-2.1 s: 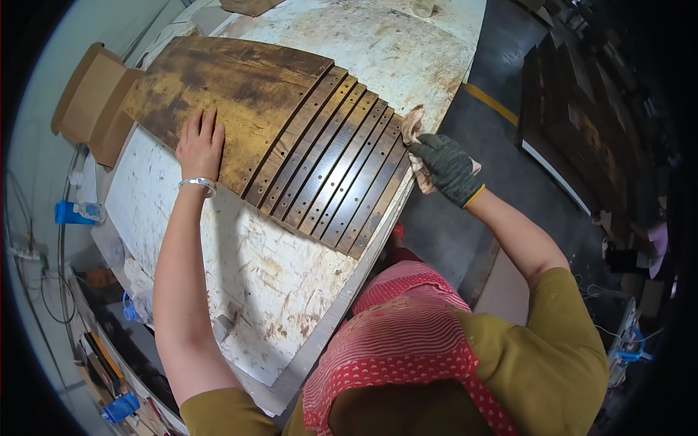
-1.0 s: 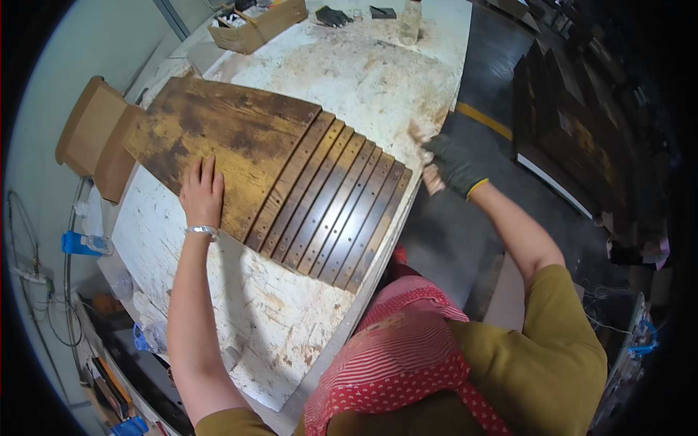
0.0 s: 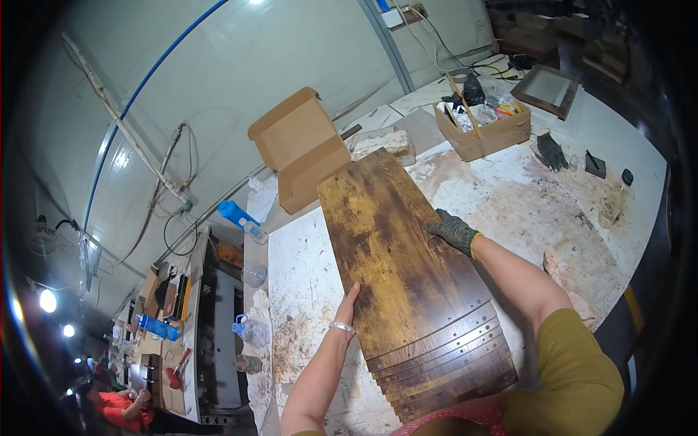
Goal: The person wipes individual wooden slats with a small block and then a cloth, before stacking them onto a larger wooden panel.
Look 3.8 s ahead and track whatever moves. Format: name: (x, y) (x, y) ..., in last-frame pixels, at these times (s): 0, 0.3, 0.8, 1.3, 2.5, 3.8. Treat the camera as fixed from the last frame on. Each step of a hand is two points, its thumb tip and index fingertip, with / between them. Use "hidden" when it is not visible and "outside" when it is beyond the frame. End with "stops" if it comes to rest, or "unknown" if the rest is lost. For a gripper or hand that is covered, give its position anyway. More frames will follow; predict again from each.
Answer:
stack of brown wooden panels: (406, 272) (408, 276) (415, 291) (429, 285) (437, 297) (462, 292)
left hand: (356, 284)/(363, 286) (363, 307)/(365, 302) (383, 346)/(373, 335) (329, 282)/(328, 275) (344, 229)/(351, 224) (367, 246)/(373, 240)
right hand: (423, 228)/(437, 212) (438, 244)/(446, 229) (463, 278)/(466, 254) (505, 312)/(518, 281) (474, 286)/(486, 266) (478, 401)/(489, 388)

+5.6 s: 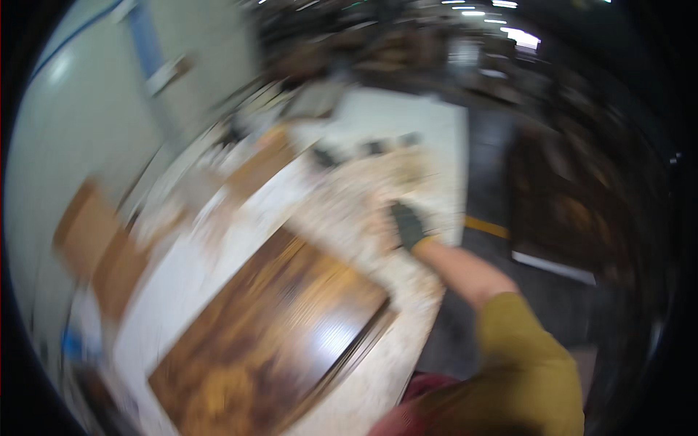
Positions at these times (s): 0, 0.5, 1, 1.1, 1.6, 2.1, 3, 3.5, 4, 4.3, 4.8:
stack of brown wooden panels: (273, 343) (306, 300) (317, 281) (322, 279) (301, 351) (301, 370) (303, 371) (298, 379) (294, 382) (289, 380) (289, 372)
stained pink cloth: (382, 221) (404, 214) stops
left hand: outside (240, 374)/(230, 357) (309, 337)/(303, 317) (317, 334)/(311, 314) (273, 435)/(258, 426) outside outside outside outside outside outside
right hand: (391, 230)/(388, 207) (345, 250)/(337, 261) (350, 253)/(343, 266) (349, 251)/(340, 264) (381, 265)/(371, 272) (362, 253)/(352, 263) (398, 258)/(384, 263) (409, 251)/(397, 256) (424, 293)/(416, 283) (419, 291)/(412, 276) (415, 290)/(411, 278)

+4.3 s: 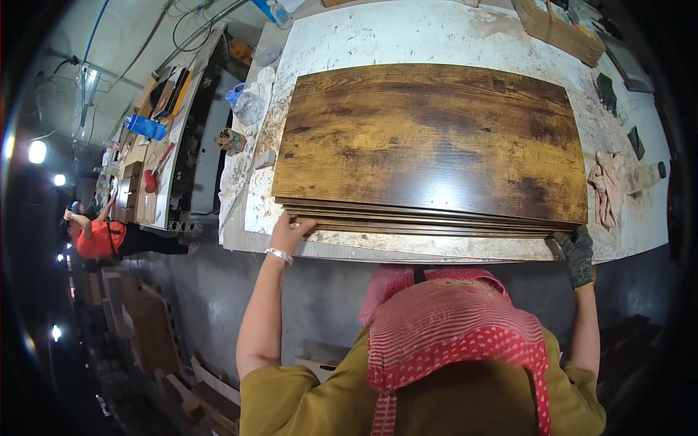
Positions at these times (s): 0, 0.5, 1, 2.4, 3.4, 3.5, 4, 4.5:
stack of brown wooden panels: (431, 147) (444, 141) (444, 153) (441, 136) (446, 138) stops
left hand: (313, 223)/(301, 216) (321, 218)/(307, 213) (303, 206)/(297, 207) (290, 176)/(284, 163) (289, 188)/(280, 171) (289, 186)/(278, 171) (293, 193)/(286, 177) (300, 199)/(295, 181)
right hand: (558, 236)/(567, 223) (557, 231)/(565, 222) (553, 224)/(561, 219) (580, 185)/(582, 177) (564, 204)/(576, 189) (565, 200)/(574, 188) (555, 200)/(571, 186) (557, 206)/(569, 196)

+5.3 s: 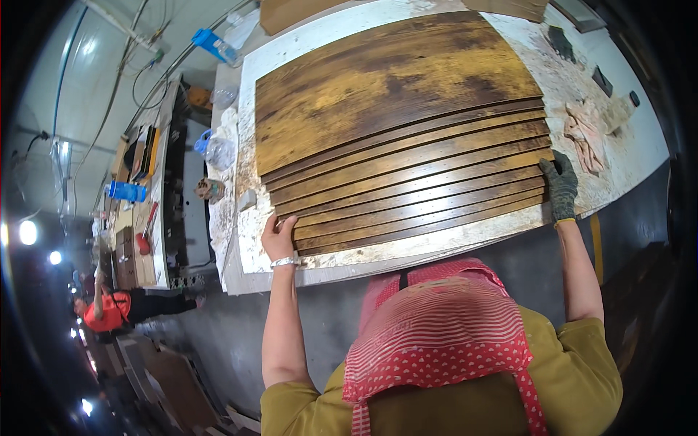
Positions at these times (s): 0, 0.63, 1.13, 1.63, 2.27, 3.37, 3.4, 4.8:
stack of brown wooden panels: (406, 129) (402, 127) (401, 127) (402, 124) (393, 118) stops
small gray block: (248, 199) (248, 199) (248, 199) (248, 199) (248, 199) hidden hidden (207, 179)
flat stained applicator stick: hidden hidden hidden hidden hidden (211, 184) (210, 183) (196, 190)
left hand: (293, 218)/(283, 212) (279, 210)/(279, 204) (251, 175)/(252, 169) (264, 196)/(268, 192) (233, 206)/(236, 208) (208, 191)/(204, 186) (208, 191)/(203, 186) (185, 196)/(188, 200)
right hand: (542, 162)/(547, 153) (545, 154)/(547, 146) (551, 118)/(551, 104) (578, 155)/(576, 142) (544, 110)/(542, 94) (252, 209)/(251, 202) (249, 209)/(248, 202) (207, 179)/(213, 171)

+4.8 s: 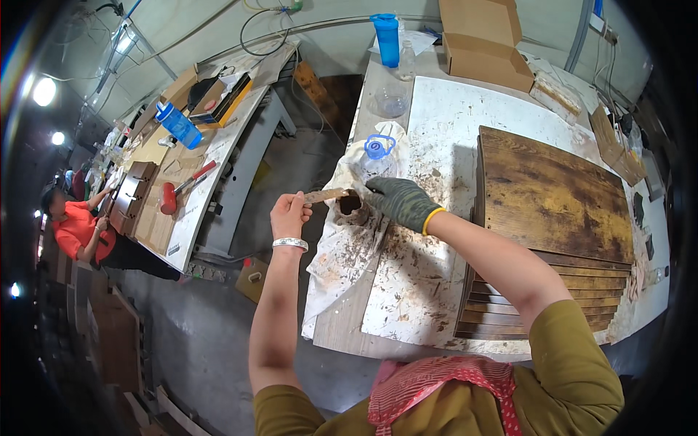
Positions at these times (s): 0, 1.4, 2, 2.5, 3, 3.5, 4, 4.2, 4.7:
small gray block: (372, 198) (379, 202) (376, 203) (357, 184) (473, 285) (602, 345) (600, 337) (602, 335) (553, 343)
flat stained applicator stick: (324, 195) (342, 203) (339, 203) (345, 204) hidden hidden hidden hidden hidden
left hand: (302, 193)/(305, 201) (323, 214)/(323, 220) (324, 203)/(319, 210) (339, 204)/(331, 208) (352, 192)/(348, 167) (470, 188)/(469, 161) unknown
right hand: (367, 197)/(372, 190) (389, 195)/(378, 199) (388, 192)/(373, 199) (362, 191)/(363, 185) (473, 294)/(454, 280) (598, 347)/(605, 345) (592, 342)/(600, 334) (596, 341)/(604, 336) (542, 353)/(555, 344)

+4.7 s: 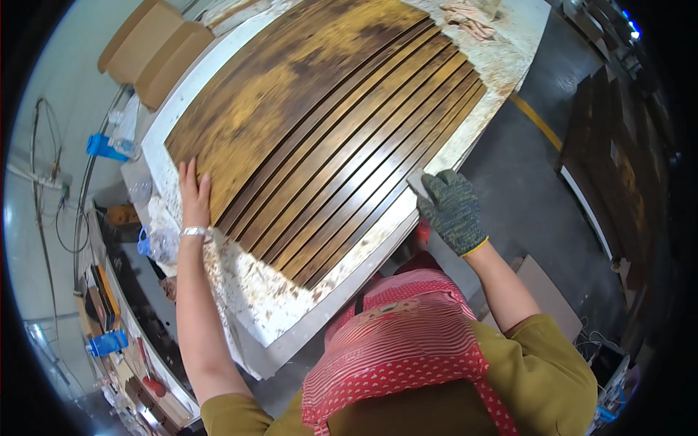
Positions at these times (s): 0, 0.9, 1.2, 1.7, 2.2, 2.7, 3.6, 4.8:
small gray block: (419, 183) (324, 269) (340, 250) (483, 91) (450, 119) (415, 156) (302, 251) (451, 77)
left hand: (205, 176)/(192, 160) (212, 169)/(196, 156) (204, 179)/(190, 163) (194, 193)/(183, 177) (194, 195)/(183, 178) (201, 187)/(189, 169) unknown
right hand: (424, 201)/(427, 178) (340, 276)/(340, 266) (357, 262)/(344, 243) (489, 103)/(487, 89) (461, 131)/(457, 110) (420, 173)/(422, 149) (318, 261)/(313, 244) (456, 94)/(449, 75)

